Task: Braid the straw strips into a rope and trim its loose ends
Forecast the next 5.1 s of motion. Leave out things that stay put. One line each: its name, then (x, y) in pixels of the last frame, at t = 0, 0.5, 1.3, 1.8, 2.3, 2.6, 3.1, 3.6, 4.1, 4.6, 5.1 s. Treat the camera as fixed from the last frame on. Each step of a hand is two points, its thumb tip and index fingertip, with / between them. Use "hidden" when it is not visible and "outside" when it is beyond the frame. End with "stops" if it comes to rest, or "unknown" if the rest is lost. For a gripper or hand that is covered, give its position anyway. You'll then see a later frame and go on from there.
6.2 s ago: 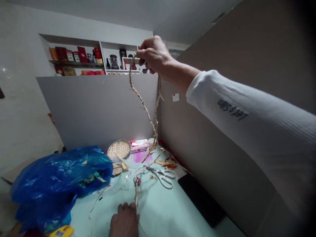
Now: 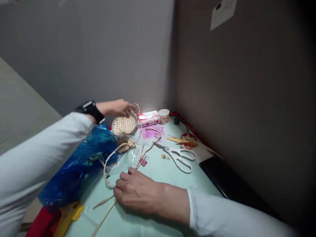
braided straw rope: (119, 147) (135, 145) (146, 143) (146, 144) (145, 145) stops
flat straw strip: hidden hidden hidden hidden hidden hidden (93, 186) (140, 186) (175, 226) (172, 233) (174, 236)
left hand: (127, 117)/(136, 112) (113, 188)/(115, 195) (133, 135)/(131, 131) (129, 157)/(131, 153) (96, 166)/(101, 161) (86, 157)/(94, 155) (79, 174)/(81, 173) (128, 185)/(124, 182) (142, 193)/(138, 183) (153, 192)/(152, 195) (154, 196)/(154, 208)
right hand: (121, 193)/(123, 192) (135, 207)/(132, 203) (150, 220)/(138, 208) (156, 211)/(139, 207) (155, 213)/(139, 213) (154, 214)/(140, 213) (152, 211)/(136, 206) (156, 188)/(151, 187) (161, 197)/(166, 200) (154, 199)/(155, 198) (154, 196)/(155, 196)

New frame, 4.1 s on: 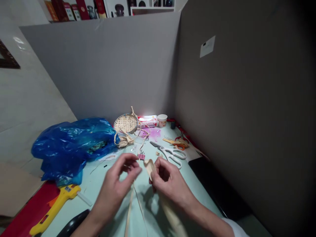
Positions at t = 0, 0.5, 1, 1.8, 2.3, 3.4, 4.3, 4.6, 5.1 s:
white-handled scissors: (168, 153) (168, 153) (168, 153) (168, 153) (165, 152) (152, 169) (159, 168) (170, 158) (170, 154)
flat straw strip: (160, 194) (157, 202) (159, 204) (138, 195) (125, 202) (114, 209) (115, 206) (118, 206) (133, 210)
left hand: (138, 167)/(135, 162) (146, 172)/(144, 176) (146, 175)/(145, 185) (147, 173)/(143, 168) (140, 167)/(139, 166) (136, 166)/(136, 162) (138, 170)/(139, 170) (136, 165)/(133, 167) (146, 174)/(141, 177)
right hand: (152, 174)/(155, 176) (146, 176)/(147, 177) (146, 175)/(147, 176) (162, 164)/(161, 161) (177, 163)/(171, 157) (156, 176)/(154, 162) (163, 169)/(162, 171) (177, 165)/(178, 161) (142, 176)/(145, 177)

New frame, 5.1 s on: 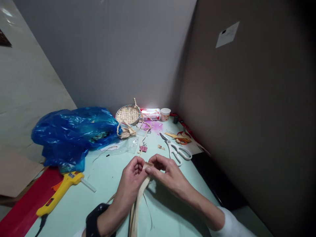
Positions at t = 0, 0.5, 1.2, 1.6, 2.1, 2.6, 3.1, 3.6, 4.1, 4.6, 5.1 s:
flat straw strip: (139, 197) (155, 199) (153, 202) (154, 201) (152, 201) (123, 158) (135, 160) (146, 191) (159, 194) (148, 171) (150, 162)
flat straw strip: hidden hidden hidden hidden hidden (264, 169) (182, 170) (168, 159) stops
left hand: (151, 165)/(146, 168) (153, 168)/(149, 174) (150, 176)/(150, 183) (150, 173)/(149, 182) (146, 161)/(143, 173) (103, 143)/(106, 148) (122, 144)/(119, 148) (145, 156)/(143, 152) (133, 158)/(131, 162) (138, 172)/(134, 178) (142, 172)/(138, 177)
right hand: (148, 166)/(149, 167) (149, 168)/(153, 173) (151, 174)/(152, 181) (151, 173)/(151, 179) (153, 171)/(151, 177) (252, 128)/(253, 139) (178, 138)/(175, 139) (158, 154)/(156, 153) (152, 161)/(155, 166) (145, 174)/(147, 177) (143, 167)/(145, 174)

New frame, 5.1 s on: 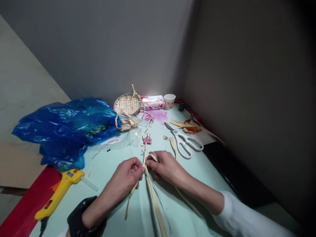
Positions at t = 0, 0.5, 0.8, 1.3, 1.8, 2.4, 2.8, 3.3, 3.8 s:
left hand: (146, 168)/(143, 173) (150, 162)/(147, 163) (151, 164)/(148, 164) (148, 164)/(146, 167) (147, 165)/(146, 165) (149, 165)/(146, 168) (148, 163)/(146, 166) (148, 162)/(146, 166) (145, 167)/(141, 175)
right hand: (148, 162)/(151, 170) (147, 163)/(149, 169) (147, 162)/(149, 168) (148, 164)/(150, 169) (152, 171)/(150, 170) (151, 168)/(156, 172) (151, 168)/(154, 173) (147, 167)/(155, 171) (148, 168)/(157, 175)

